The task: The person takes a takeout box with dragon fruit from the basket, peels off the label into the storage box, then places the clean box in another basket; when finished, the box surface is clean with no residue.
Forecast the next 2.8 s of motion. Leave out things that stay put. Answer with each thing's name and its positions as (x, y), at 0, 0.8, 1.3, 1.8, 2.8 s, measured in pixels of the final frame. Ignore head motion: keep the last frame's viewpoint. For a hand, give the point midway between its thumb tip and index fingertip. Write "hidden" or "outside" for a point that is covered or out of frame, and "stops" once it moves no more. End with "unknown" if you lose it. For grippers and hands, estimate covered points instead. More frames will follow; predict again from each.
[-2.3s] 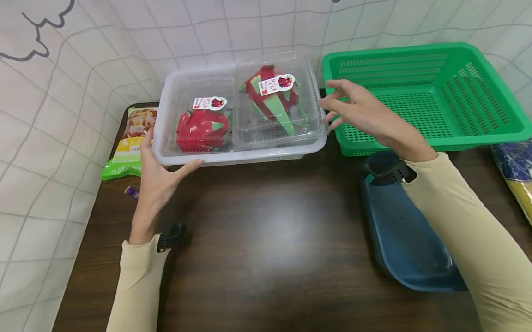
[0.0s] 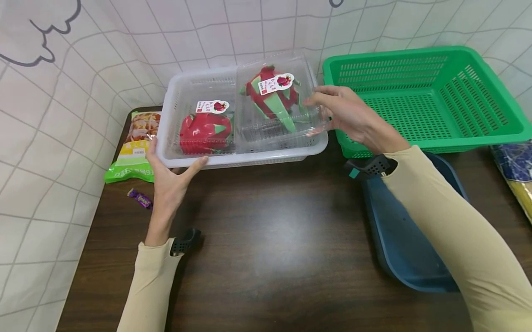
clear takeout box with dragon fruit: (278, 101) (276, 98) (275, 95) (280, 87) (275, 189)
white dragon fruit label sticker: (276, 83) (271, 81) (270, 79) (279, 67) (270, 168)
left hand: (183, 146) (182, 146) (183, 146) (182, 147) (160, 151)
right hand: (304, 97) (304, 87) (304, 84) (309, 82) (321, 153)

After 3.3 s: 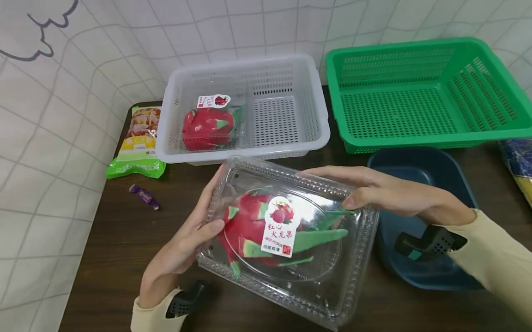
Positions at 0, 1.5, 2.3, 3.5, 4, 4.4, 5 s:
clear takeout box with dragon fruit: (288, 240) (285, 204) stops
white dragon fruit label sticker: (280, 226) (278, 195) (282, 190) stops
left hand: (225, 190) (227, 190) (233, 182) (235, 189) stops
right hand: (318, 185) (323, 173) (325, 169) (327, 194) (298, 190) (279, 184) (276, 183)

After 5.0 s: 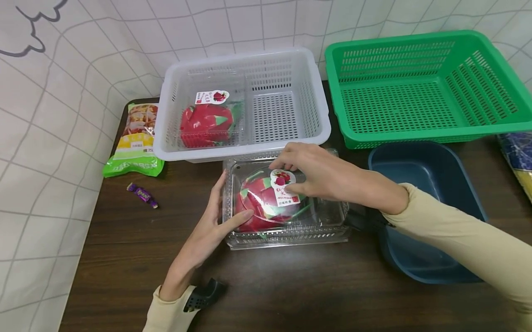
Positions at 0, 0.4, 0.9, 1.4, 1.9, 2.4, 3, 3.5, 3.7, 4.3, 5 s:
white dragon fruit label sticker: (284, 188) (285, 187) (286, 186) (285, 187) (284, 190) (286, 196) (340, 207) (419, 211) (413, 218) (396, 217) (393, 213)
left hand: (237, 189) (238, 188) (263, 195) unknown
right hand: (277, 180) (274, 179) (274, 179) (273, 179) (276, 180) (287, 195) (348, 200) (421, 200) (408, 203) (386, 201) (381, 198)

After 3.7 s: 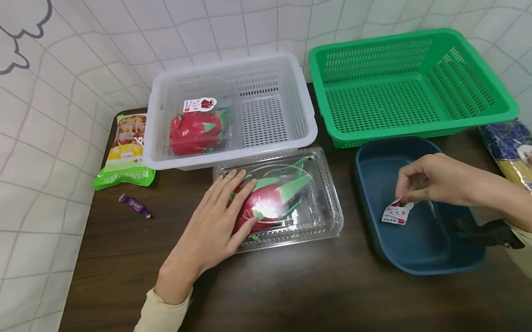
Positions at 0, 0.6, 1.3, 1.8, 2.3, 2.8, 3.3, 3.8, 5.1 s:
clear takeout box with dragon fruit: (277, 199) (278, 199) hidden hidden hidden (279, 203) (276, 208) (276, 210) (281, 229)
white dragon fruit label sticker: (398, 211) (382, 211) stops
right hand: (394, 198) (374, 197) (369, 194) (369, 181) (318, 173) (306, 172) (307, 177) stops

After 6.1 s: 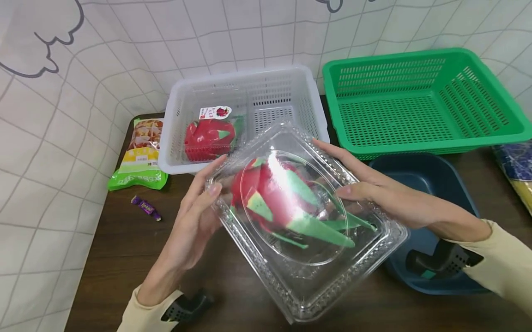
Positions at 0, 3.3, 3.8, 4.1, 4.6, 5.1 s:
clear takeout box with dragon fruit: (301, 216) hidden hidden hidden (437, 101) (437, 100)
left hand: (223, 173) (347, 134) unknown

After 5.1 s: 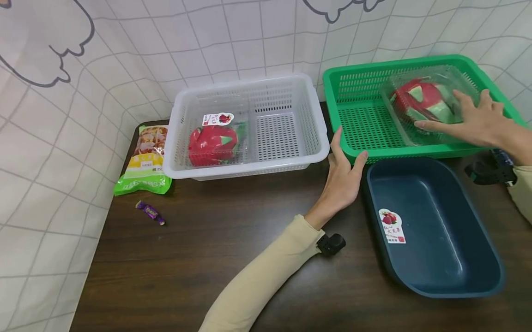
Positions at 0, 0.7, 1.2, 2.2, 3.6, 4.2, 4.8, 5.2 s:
clear takeout box with dragon fruit: (217, 130) (217, 130) (217, 130) (217, 130) (214, 130) (215, 127) (217, 124) (235, 109)
right hand: (434, 106) (413, 97) (364, 118) (262, 129) (243, 129) (238, 115) (242, 112) (265, 94)

